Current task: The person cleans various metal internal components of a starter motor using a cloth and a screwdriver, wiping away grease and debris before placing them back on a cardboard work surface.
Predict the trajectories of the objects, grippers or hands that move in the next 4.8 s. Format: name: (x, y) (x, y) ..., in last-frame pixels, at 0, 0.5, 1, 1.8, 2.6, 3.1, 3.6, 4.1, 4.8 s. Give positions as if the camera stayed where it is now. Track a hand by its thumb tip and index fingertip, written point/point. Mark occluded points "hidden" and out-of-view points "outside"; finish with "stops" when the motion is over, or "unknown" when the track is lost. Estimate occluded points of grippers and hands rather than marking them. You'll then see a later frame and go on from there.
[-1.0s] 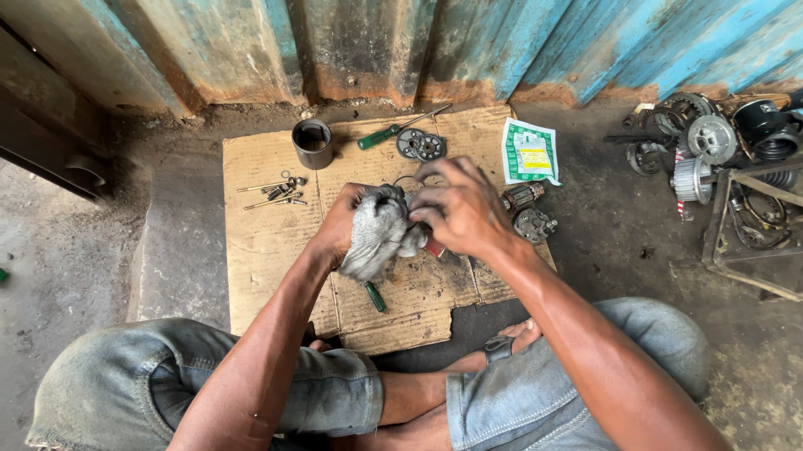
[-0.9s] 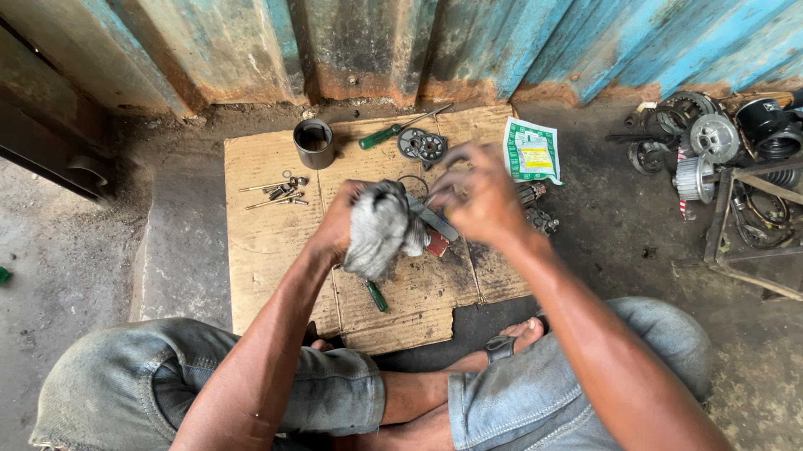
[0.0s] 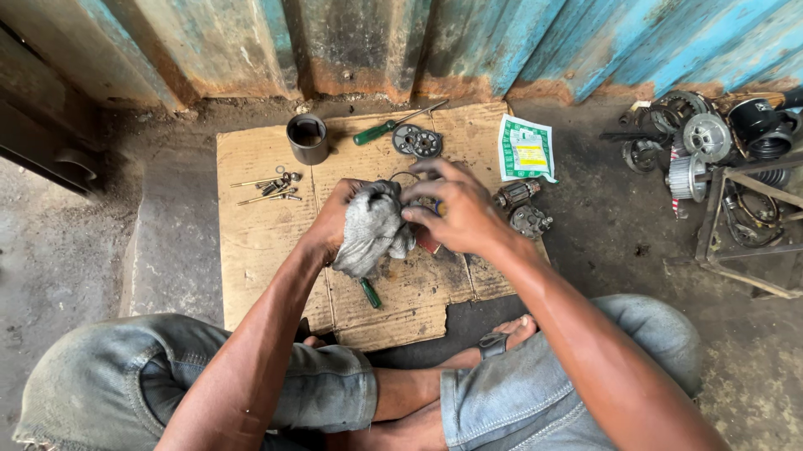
grey cloth rag: (371, 229) (374, 233) (378, 223) (415, 302) stops
cylindrical metal motor housing: (307, 139) (307, 139) (307, 139) (307, 139) (313, 141) (380, 207) (403, 220) (394, 213) (375, 207)
thin black rubber O-ring: hidden hidden (458, 159) (445, 181) (440, 179) (430, 175) (413, 194) (404, 195) (383, 195)
left hand: (389, 212)/(374, 198) (392, 220)/(384, 208) (360, 202)/(378, 203) (374, 234)/(391, 222) (331, 156)/(300, 130) (402, 227)/(376, 182) (422, 252)/(395, 197) (422, 242)/(383, 180) (398, 230)/(365, 182)
right hand: (411, 224)/(407, 207) (418, 228)/(414, 204) (479, 162)/(476, 157) (465, 162)/(461, 162) (442, 169)/(436, 160) (449, 155)/(437, 149) (417, 187)/(415, 187) (418, 189)/(415, 191) (402, 223)/(396, 212)

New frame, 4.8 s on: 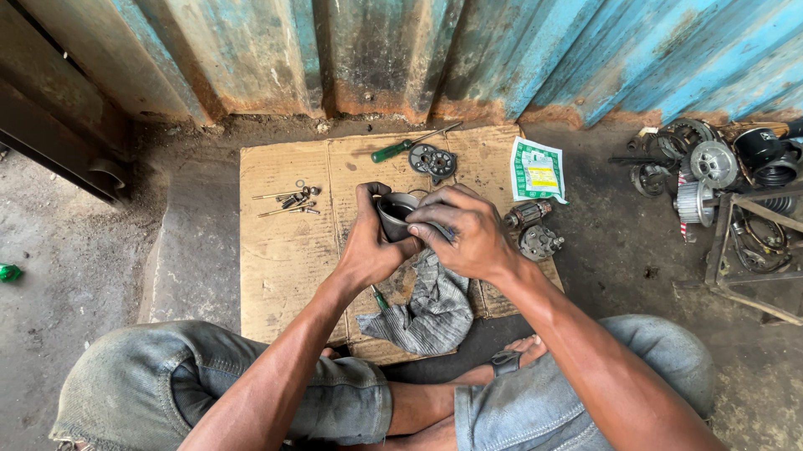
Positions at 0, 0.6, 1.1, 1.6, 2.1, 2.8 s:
cylindrical metal motor housing: (398, 218) (396, 215) (394, 214) (391, 211) (400, 243) (394, 239)
left hand: (414, 241)/(384, 193) (416, 235)/(376, 192) (414, 234)/(378, 194) (408, 234)/(373, 193) (390, 208)/(399, 212) (376, 201)/(415, 222)
right hand: (419, 234)/(414, 223) (425, 226)/(417, 216) (416, 233)/(409, 222) (420, 223)/(418, 211) (419, 229)/(417, 215) (415, 213)/(415, 207)

